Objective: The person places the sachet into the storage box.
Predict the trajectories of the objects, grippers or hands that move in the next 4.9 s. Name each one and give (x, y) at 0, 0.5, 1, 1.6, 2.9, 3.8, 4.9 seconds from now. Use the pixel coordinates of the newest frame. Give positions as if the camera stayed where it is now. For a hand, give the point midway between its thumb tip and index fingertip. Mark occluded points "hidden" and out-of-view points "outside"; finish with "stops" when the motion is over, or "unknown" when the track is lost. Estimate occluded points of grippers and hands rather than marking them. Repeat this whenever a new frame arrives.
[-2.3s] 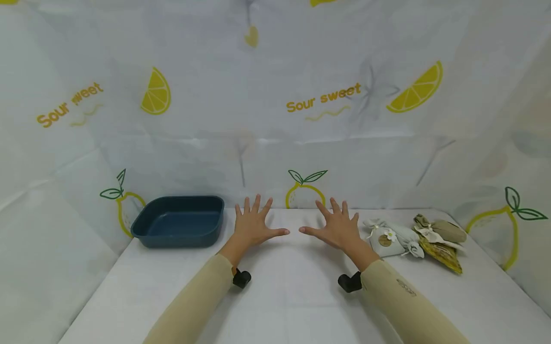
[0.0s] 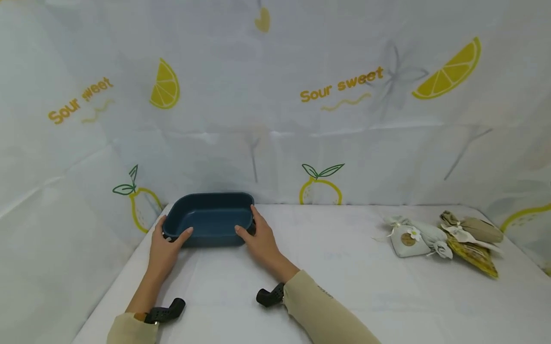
dark blue storage box: (209, 220) (233, 219) (269, 217) (305, 215) (313, 215) stops
white sachet with flower and round tag: (407, 239) (407, 239) (407, 239) (407, 239) (407, 239) (407, 239) (378, 217)
left hand: (181, 223) (205, 224) (244, 217) (281, 214) unknown
right hand: (250, 216) (276, 217) (312, 215) (351, 212) (389, 219) (383, 230) (373, 211)

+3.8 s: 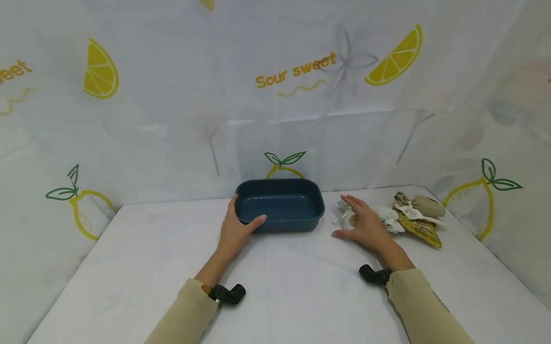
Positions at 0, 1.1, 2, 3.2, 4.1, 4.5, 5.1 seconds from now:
white sachet with flower and round tag: (351, 219) (332, 203) (294, 188) (287, 200) stops
right hand: (345, 215) (334, 198) (300, 185) (291, 199) (351, 188) (365, 195) (373, 209)

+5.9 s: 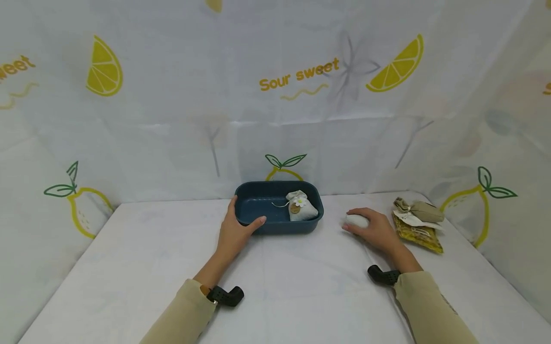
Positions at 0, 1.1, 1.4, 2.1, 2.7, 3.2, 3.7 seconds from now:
pale gray drawstring sachet: (356, 222) (333, 192) (314, 183) (286, 210) (283, 215) stops
right hand: (352, 220) (333, 185) (313, 180) (282, 210) (280, 213) (286, 205) (295, 197)

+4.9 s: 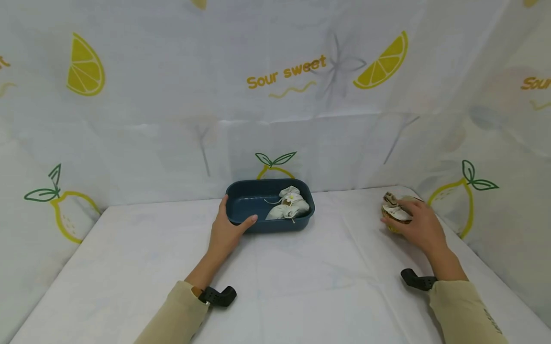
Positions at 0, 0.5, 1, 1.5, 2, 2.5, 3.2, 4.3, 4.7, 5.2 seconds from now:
flat white cloth pouch: (397, 213) (397, 213) (391, 215) (397, 212) (397, 210) (377, 189) (297, 169) (259, 212) (276, 200) (276, 200)
right hand: (398, 211) (395, 219) (397, 215) (406, 206) (401, 204) (375, 185) (300, 166) (265, 211) (296, 191) (356, 187)

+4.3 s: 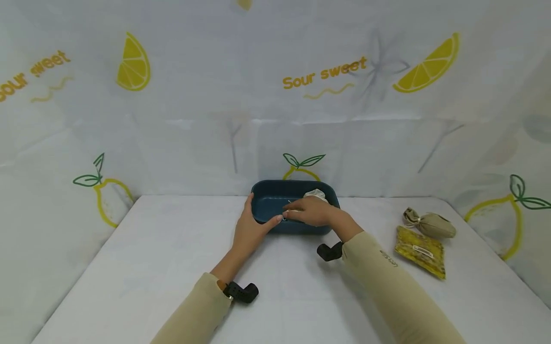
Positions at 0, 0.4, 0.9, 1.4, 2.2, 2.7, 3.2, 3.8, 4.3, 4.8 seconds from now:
flat white cloth pouch: (288, 214) (319, 206) stops
tan burlap sachet: (434, 226) (434, 226) (434, 226) (434, 226) (438, 221) (440, 220) (445, 204) (389, 179) (331, 170) (293, 181)
right hand: (290, 212) (324, 195) (387, 194) (424, 196) (424, 218) (431, 218) (434, 201) (378, 176) (323, 170) (290, 182)

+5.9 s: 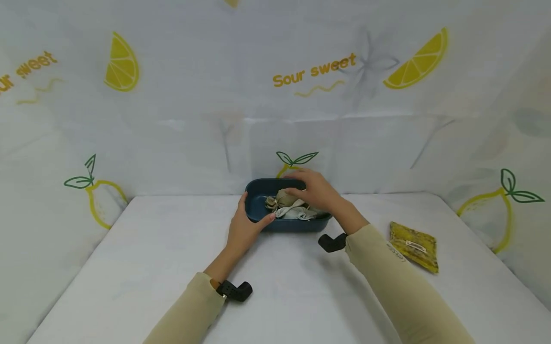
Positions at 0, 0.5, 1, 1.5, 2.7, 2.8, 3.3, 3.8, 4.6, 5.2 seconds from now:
yellow herb packet: (414, 246) (414, 246) (414, 246) (414, 246) (404, 237) (404, 236) (396, 217) (323, 180) (266, 201) (265, 208)
right hand: (292, 185) (337, 192) (380, 217) (401, 222) (403, 233) (404, 232) (397, 211) (324, 174) (265, 201) (271, 201)

